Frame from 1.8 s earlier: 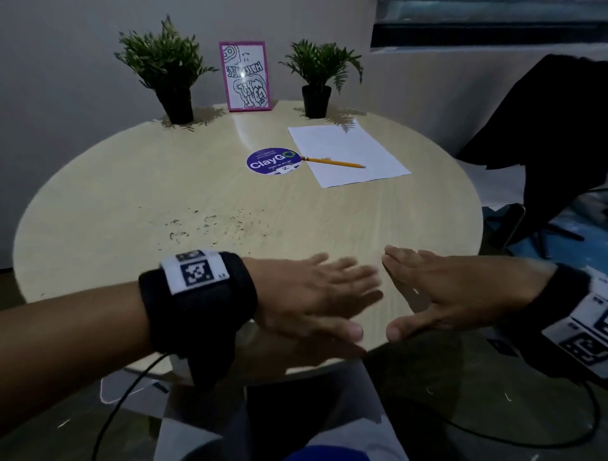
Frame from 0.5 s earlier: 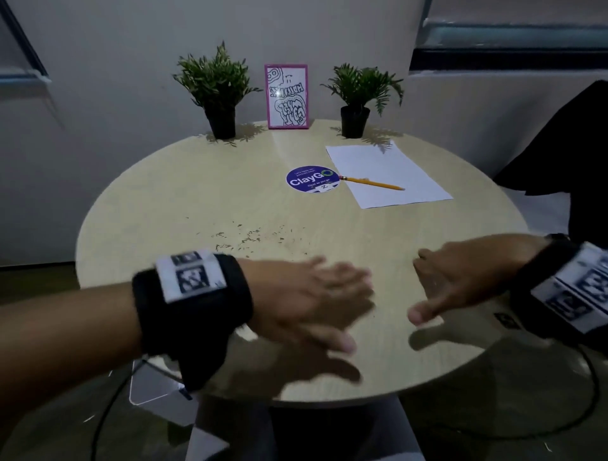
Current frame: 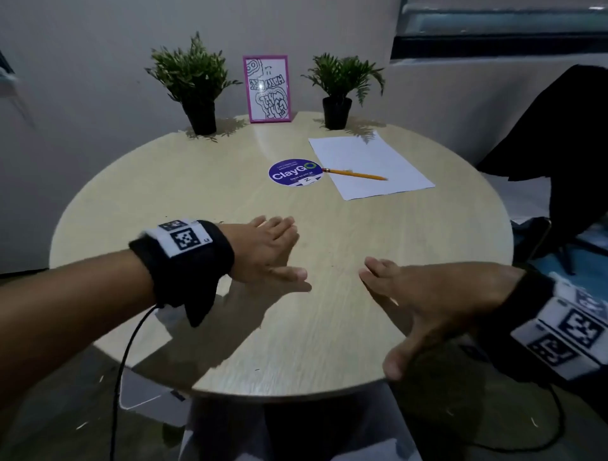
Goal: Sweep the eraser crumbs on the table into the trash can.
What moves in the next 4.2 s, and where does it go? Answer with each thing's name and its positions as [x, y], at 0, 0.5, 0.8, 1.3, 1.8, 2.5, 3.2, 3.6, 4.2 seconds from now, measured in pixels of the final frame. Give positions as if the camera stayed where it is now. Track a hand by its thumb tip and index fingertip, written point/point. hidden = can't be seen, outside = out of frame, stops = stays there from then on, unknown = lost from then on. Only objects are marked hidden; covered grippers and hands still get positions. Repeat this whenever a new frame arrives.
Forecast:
dark eraser crumbs: [221, 235] [220, 235] [220, 236] [170, 244] [171, 240] [204, 236] [213, 232] [162, 245] [162, 245]
left hand: [303, 278]/[299, 230] [278, 272]/[275, 228] [223, 260]/[215, 227] [157, 260]/[145, 246] [148, 282]/[146, 247] [205, 276]/[196, 229] [200, 275]/[202, 231] [291, 335]/[307, 284] [188, 257]/[187, 230]
right hand: [384, 375]/[362, 265] [334, 321]/[338, 237] [243, 303]/[262, 239] [136, 277]/[185, 238] [154, 252]/[193, 221] [288, 298]/[315, 248] [222, 333]/[234, 246] [269, 290]/[255, 223] [187, 329]/[205, 246]

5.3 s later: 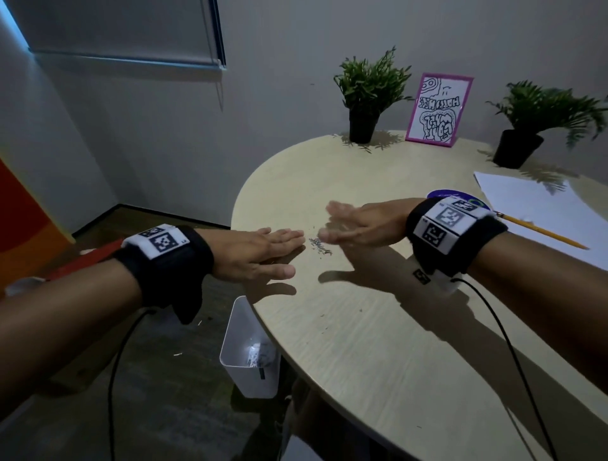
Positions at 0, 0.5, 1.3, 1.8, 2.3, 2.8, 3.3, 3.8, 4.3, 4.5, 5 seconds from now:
dark eraser crumbs: [318, 245] [318, 245] [318, 245] [318, 245] [318, 245] [318, 245] [318, 245] [318, 245] [318, 245] [272, 249] [266, 240]
left hand: [291, 271]/[305, 238] [296, 283]/[287, 244] [344, 336]/[342, 290] [353, 312]/[350, 271] [264, 317]/[271, 262] [289, 264]/[286, 224] [261, 290]/[243, 234] [254, 300]/[242, 237] [243, 293]/[239, 246] [204, 303]/[219, 257] [250, 340]/[279, 315]
right hand: [322, 238]/[333, 216] [367, 284]/[389, 248] [374, 268]/[406, 255] [381, 310]/[430, 291] [332, 269]/[393, 267] [303, 256]/[360, 260] [285, 237]/[340, 226] [272, 249]/[329, 248] [258, 276]/[328, 268] [218, 267]/[272, 256] [315, 326]/[363, 284]

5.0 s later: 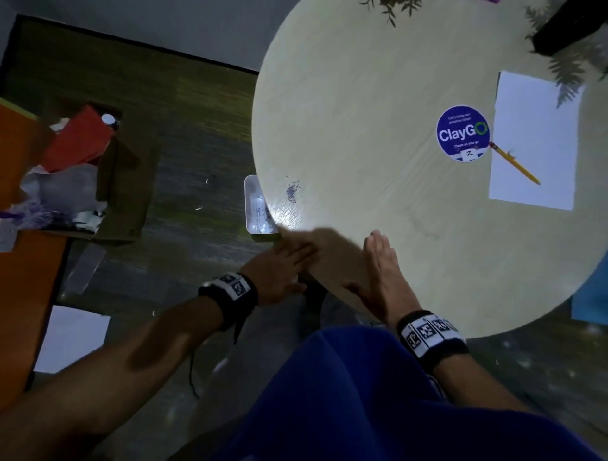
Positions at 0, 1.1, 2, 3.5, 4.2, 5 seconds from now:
dark eraser crumbs: [292, 191] [292, 191] [292, 191] [292, 191] [287, 185] [267, 172]
left hand: [304, 287]/[312, 256] [276, 266]/[296, 237] [275, 239]/[262, 210] [290, 237]/[282, 207] [250, 234]/[236, 211] [263, 251]/[254, 230]
right hand: [342, 280]/[370, 238] [317, 306]/[331, 258] [285, 235]/[318, 195] [276, 211]/[309, 178] [247, 234]/[290, 193] [236, 221]/[268, 178]

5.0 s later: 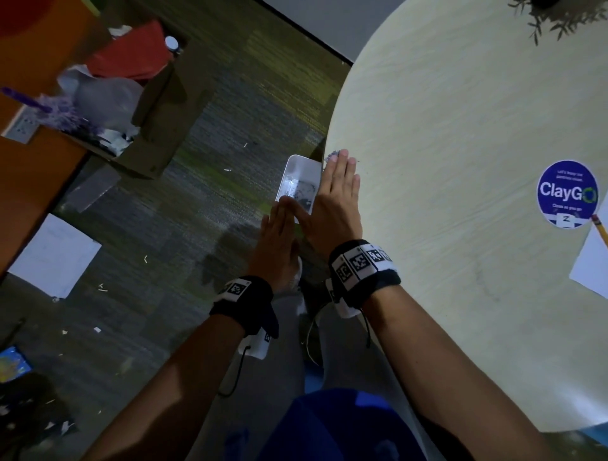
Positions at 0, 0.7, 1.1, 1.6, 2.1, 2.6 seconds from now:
left hand: [296, 241]/[292, 214] [289, 226]/[283, 201] [275, 237]/[266, 203] [285, 234]/[276, 205] [282, 237]/[270, 206] [277, 241]/[264, 209]
right hand: [283, 198]/[334, 163] [278, 193]/[328, 160] [305, 187]/[359, 153] [274, 181]/[321, 142] [261, 180]/[306, 145] [330, 166]/[321, 138]

